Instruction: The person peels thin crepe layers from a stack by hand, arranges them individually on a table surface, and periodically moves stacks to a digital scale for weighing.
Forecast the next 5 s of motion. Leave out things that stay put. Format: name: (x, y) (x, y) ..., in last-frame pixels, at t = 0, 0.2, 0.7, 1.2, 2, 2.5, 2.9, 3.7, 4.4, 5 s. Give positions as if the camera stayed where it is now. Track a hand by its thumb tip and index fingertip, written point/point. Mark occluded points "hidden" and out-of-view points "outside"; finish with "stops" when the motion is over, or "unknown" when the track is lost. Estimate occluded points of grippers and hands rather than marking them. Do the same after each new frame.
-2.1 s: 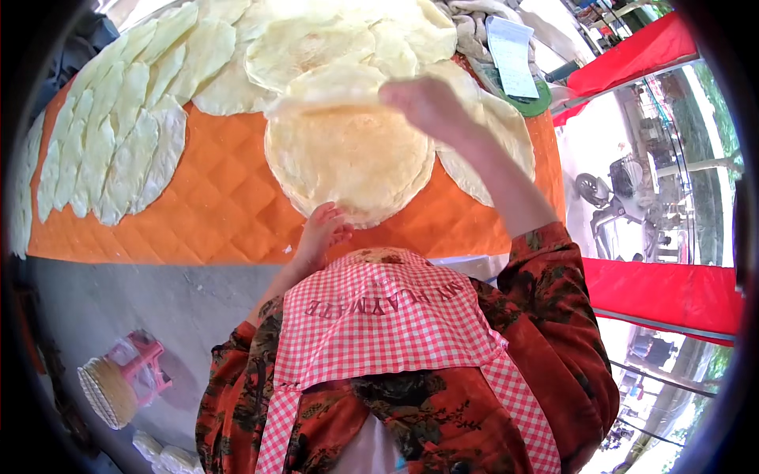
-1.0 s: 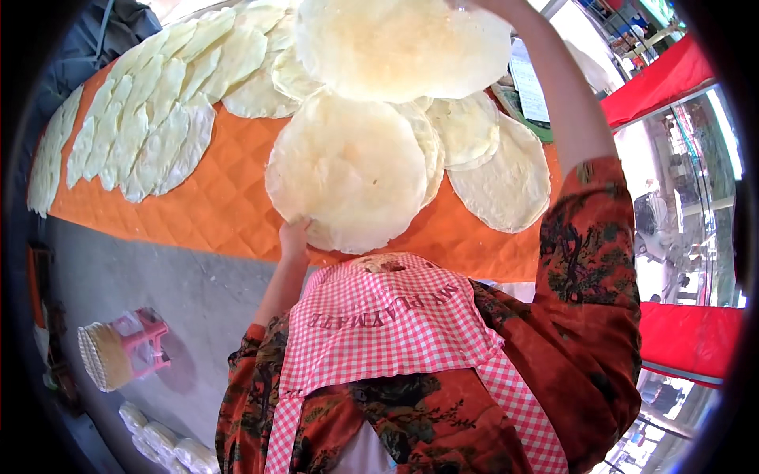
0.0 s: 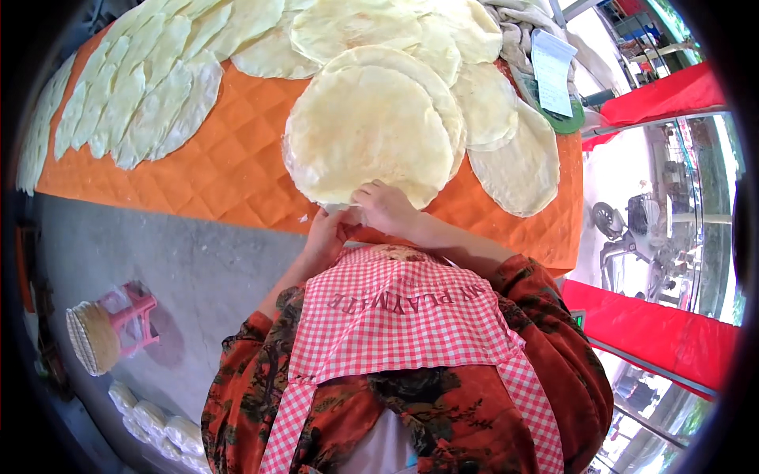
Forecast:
bunch of thin round crepes: (368, 136) (370, 135) (371, 129) (403, 63) (390, 108) (386, 102) (383, 106) (377, 111) (410, 4) (388, 97)
left hand: (346, 210)/(351, 198) (349, 207)/(357, 198) (327, 177)/(342, 170) (354, 191)/(360, 190) (354, 186)/(353, 184) (374, 178)/(363, 170) (375, 173)/(369, 163) (381, 178)/(366, 173) (378, 177)/(375, 176) (380, 178)/(383, 178)
right hand: (361, 214)/(363, 203) (356, 212)/(360, 200) (408, 184)/(398, 168) (441, 124)/(425, 111) (404, 163)/(398, 161) (404, 158)/(399, 154) (405, 165)/(399, 158) (395, 177)/(388, 163) outside (414, 151)/(413, 150)

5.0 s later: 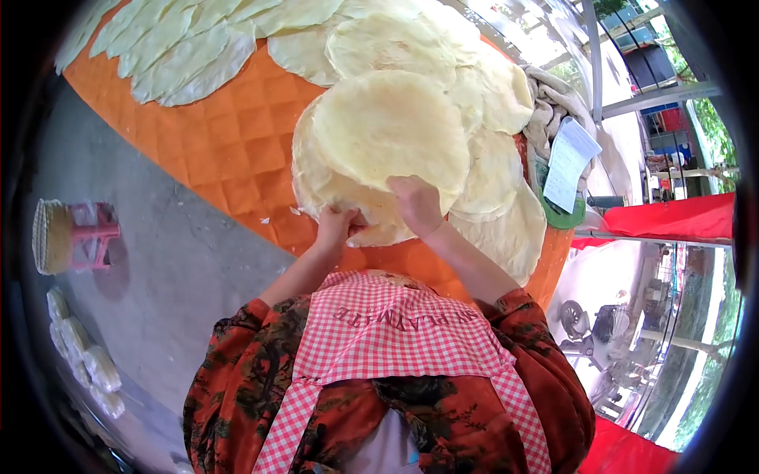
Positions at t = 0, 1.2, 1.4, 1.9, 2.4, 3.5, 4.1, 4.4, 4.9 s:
bunch of thin round crepes: (391, 134) (384, 136) (386, 131) (385, 135) (381, 147) (405, 37) (374, 148) (379, 133) (381, 150)
left hand: (354, 210)/(357, 210) (325, 208)/(309, 199) (327, 206)/(316, 201) (337, 208)/(345, 202) (352, 213)/(340, 200) (341, 215)/(339, 205) (351, 209)/(352, 200) (350, 199)/(355, 190) (328, 224)/(323, 216)
right hand: (395, 196)/(395, 194) (394, 192)/(392, 183) (398, 189)/(396, 179) (394, 192)/(393, 182) (386, 210)/(379, 200) (454, 44)/(445, 41) (373, 221)/(371, 202) (391, 182)/(394, 184) (387, 210)/(385, 204)

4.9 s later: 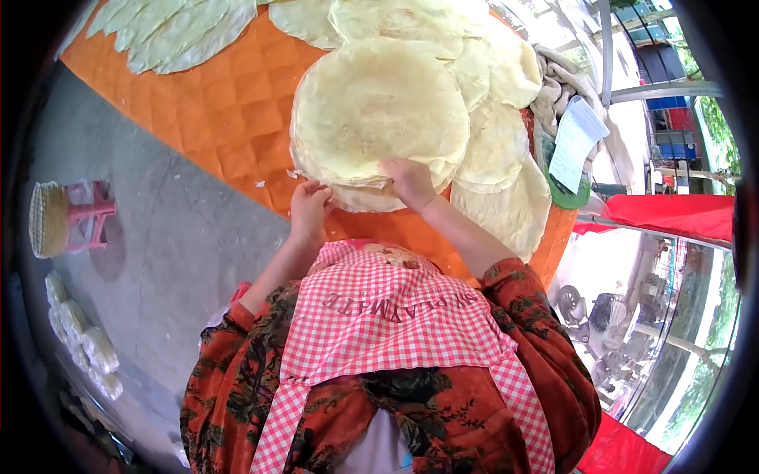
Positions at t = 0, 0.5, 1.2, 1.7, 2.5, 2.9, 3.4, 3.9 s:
bunch of thin round crepes: (379, 113) (381, 103) (382, 116) (411, 52) (390, 105) (388, 118) (407, 68) (380, 141)
left hand: (323, 189)/(319, 182) (359, 194)/(352, 174) (359, 187)/(355, 175) (357, 184)/(353, 178) (362, 187)/(360, 177) (360, 188)/(365, 177) (325, 159)/(329, 146) (306, 170)/(308, 160)
right hand: (385, 175)/(384, 168) (400, 162)/(390, 154) (386, 194)/(388, 163) (457, 17)/(457, 14) (409, 158)/(408, 159) (394, 196)/(395, 181) (459, 62)/(455, 59) (444, 133)/(439, 134)

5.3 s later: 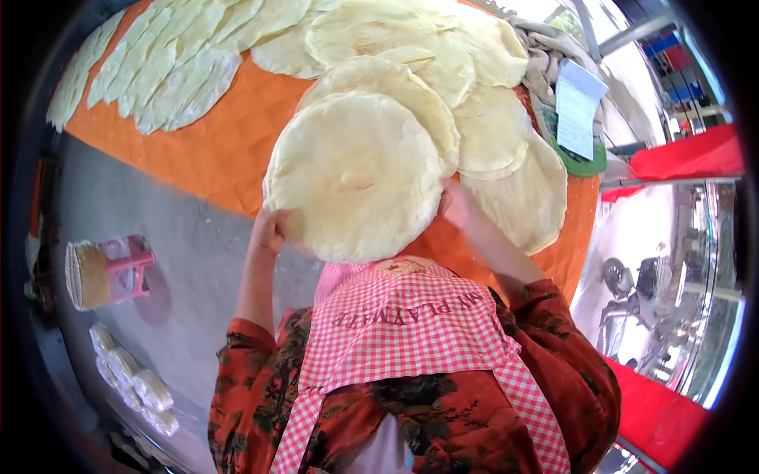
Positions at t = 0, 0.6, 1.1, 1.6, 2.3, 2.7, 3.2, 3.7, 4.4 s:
bunch of thin round crepes: (352, 178) (350, 176) (346, 175) (447, 255) (500, 418) (490, 406) (493, 408) (494, 407) (487, 402)
left hand: (289, 212)/(288, 191) (301, 213)/(295, 186) (283, 205)/(280, 187) (375, 192)/(395, 172) (510, 394)/(520, 386) (493, 380)/(496, 373) (532, 388)/(525, 384) (518, 377)/(528, 370) (481, 387)/(478, 370)
right hand: (437, 181)/(424, 175) (423, 156)/(418, 159) (403, 170)/(408, 160) (469, 308)/(481, 298) (483, 447)/(487, 446) (469, 437)/(471, 436) (450, 439)/(455, 426) (455, 443)/(444, 445) (509, 413)/(517, 417)

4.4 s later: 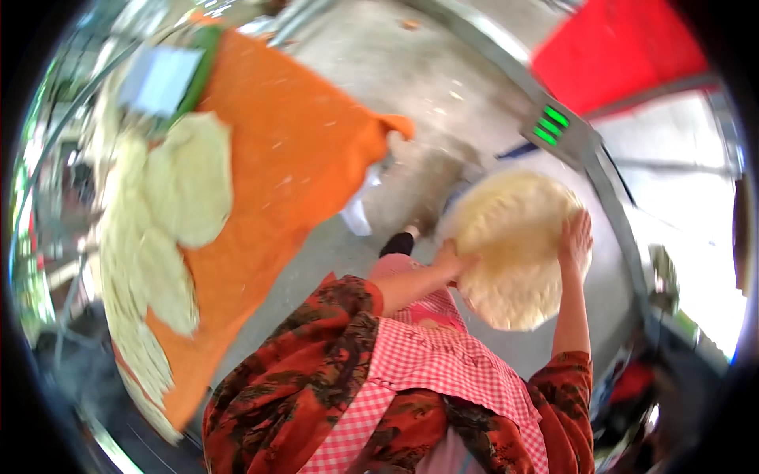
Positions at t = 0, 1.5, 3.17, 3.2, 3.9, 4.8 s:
few thin pale crepes: (190, 178) (92, 283) (147, 291) (146, 291) (149, 308) (157, 305)
left hand: (473, 255)/(456, 240) (177, 315)/(184, 303) (185, 304)/(180, 300) (185, 305)/(180, 300) (202, 312)/(199, 305) (201, 311)/(200, 304)
right hand: (565, 222)/(584, 211) (58, 251)/(61, 241) (185, 297)/(174, 289) (184, 297)/(173, 290) (117, 280)/(123, 272) (183, 299)/(182, 297)

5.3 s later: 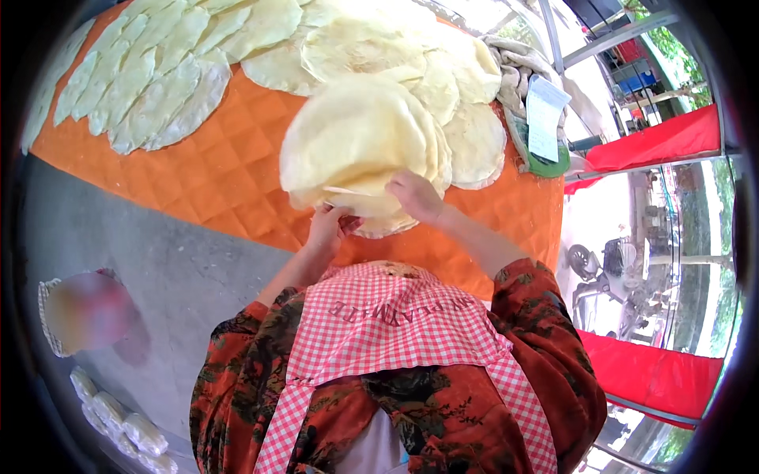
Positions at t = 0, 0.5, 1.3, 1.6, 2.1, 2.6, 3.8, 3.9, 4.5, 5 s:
few thin pale crepes: (353, 142) (412, 31) (375, 130) (374, 129) (372, 91) (378, 126) (373, 136) (372, 137) (410, 21) (376, 128)
left hand: (345, 211)/(345, 202) (361, 29)/(378, 24) (339, 191)/(343, 183) (338, 191)/(343, 183) (296, 187)/(297, 185) (332, 222)/(325, 213) (351, 198)/(343, 196) (349, 201)/(342, 199) (353, 208)/(348, 199) (351, 221)/(344, 200)
right hand: (398, 193)/(392, 189) (476, 30)/(452, 7) (375, 199)/(366, 193) (373, 194)/(366, 187) (427, 98)/(418, 93) (390, 192)/(384, 184) (376, 207)/(374, 185) (375, 207)/(372, 189) (445, 8)/(443, 9) (390, 188)/(385, 186)

